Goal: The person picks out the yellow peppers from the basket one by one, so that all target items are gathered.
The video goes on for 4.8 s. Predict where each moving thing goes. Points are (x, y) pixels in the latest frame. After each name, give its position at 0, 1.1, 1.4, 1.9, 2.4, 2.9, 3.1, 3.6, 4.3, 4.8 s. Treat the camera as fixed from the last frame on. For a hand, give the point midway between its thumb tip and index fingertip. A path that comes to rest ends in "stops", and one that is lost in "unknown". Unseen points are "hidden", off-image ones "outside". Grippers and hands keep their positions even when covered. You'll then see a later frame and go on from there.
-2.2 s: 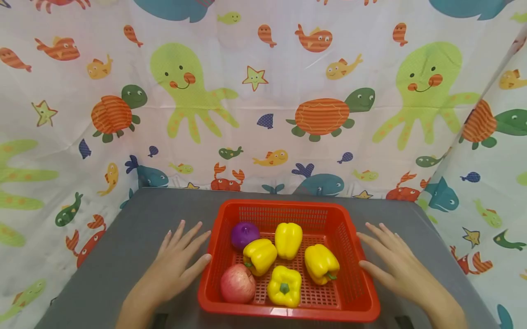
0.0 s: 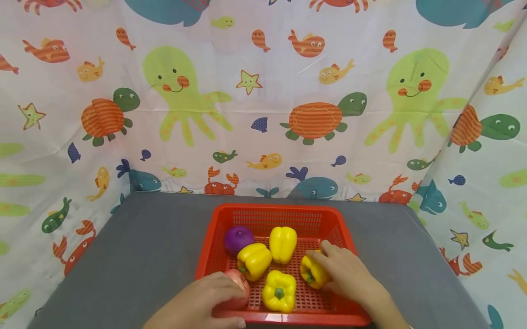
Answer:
yellow bell pepper: (314, 270) (314, 273) (314, 267) (319, 261) (326, 255) (336, 247) (339, 244) (349, 236) (360, 229) (367, 226)
left hand: (249, 307) (252, 317) stops
right hand: (314, 269) (313, 273) (312, 267) (316, 261) (324, 254) (333, 245) (336, 242) (346, 235) (357, 229) (364, 225)

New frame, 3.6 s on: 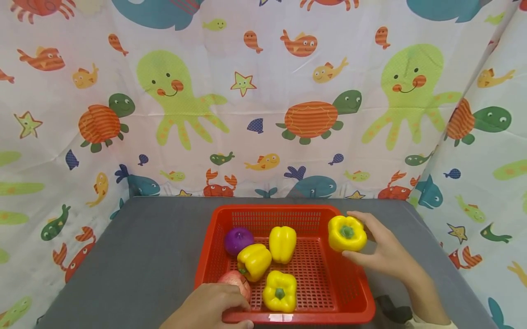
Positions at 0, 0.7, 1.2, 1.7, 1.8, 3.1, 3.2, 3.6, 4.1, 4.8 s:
yellow bell pepper: (347, 234) (358, 227) (365, 224) (369, 222) (369, 222) (360, 228) (360, 228) (359, 230) (361, 235) (361, 235)
right hand: (345, 233) (355, 227) (363, 223) (367, 222) (367, 222) (359, 227) (358, 228) (358, 230) (358, 226) (306, 269)

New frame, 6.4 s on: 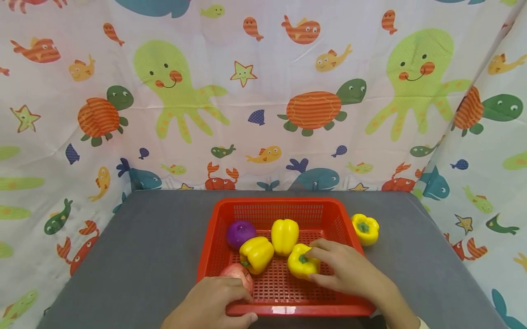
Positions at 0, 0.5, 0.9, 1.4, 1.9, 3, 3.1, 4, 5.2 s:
yellow bell pepper: (304, 261) (304, 259) (304, 262) (310, 258) (317, 252) (329, 244) (332, 243) (346, 229) (370, 207)
right hand: (308, 268) (307, 269) (308, 268) (314, 262) (322, 256) (335, 248) (337, 247) (352, 236) (374, 215)

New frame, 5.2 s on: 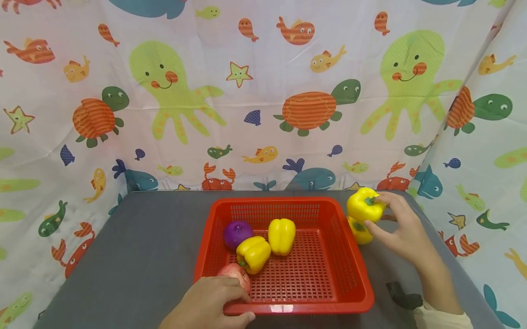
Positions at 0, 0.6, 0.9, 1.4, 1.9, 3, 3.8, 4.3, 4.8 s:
yellow bell pepper: (366, 206) (377, 203) (381, 204) (385, 209) (385, 213) (381, 215) stops
right hand: (369, 213) (379, 210) (383, 209) (386, 212) (386, 216) (381, 219) (376, 211) (333, 204) (297, 210)

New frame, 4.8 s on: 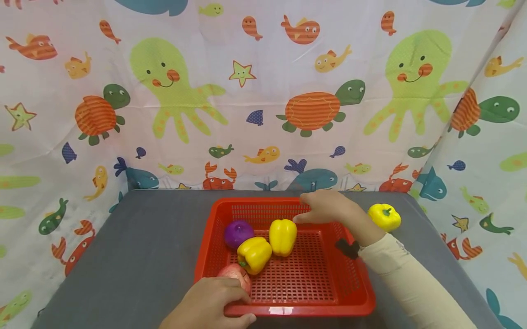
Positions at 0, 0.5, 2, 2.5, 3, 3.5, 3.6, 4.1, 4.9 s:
yellow bell pepper: (282, 237) (282, 238) (289, 246) (288, 243) (285, 234) (296, 230) (298, 230) (313, 230) (343, 230)
right hand: (298, 211) (275, 226) (282, 241) (283, 241) (287, 234) (296, 230) (299, 230) (314, 230) (341, 230)

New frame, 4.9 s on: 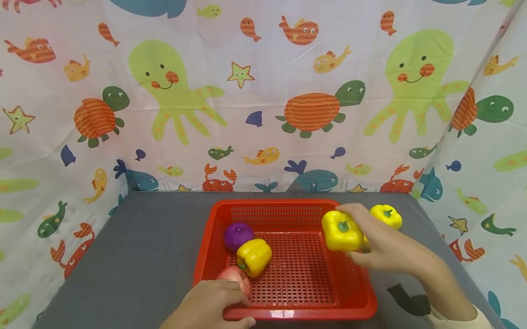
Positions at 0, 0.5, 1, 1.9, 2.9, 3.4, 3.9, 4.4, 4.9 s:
yellow bell pepper: (343, 231) (370, 232) (382, 237) (382, 247) (382, 254) (379, 259) (374, 259) stops
right hand: (341, 232) (366, 234) (378, 239) (378, 248) (380, 252) (376, 260) (371, 260) (370, 259) (373, 254)

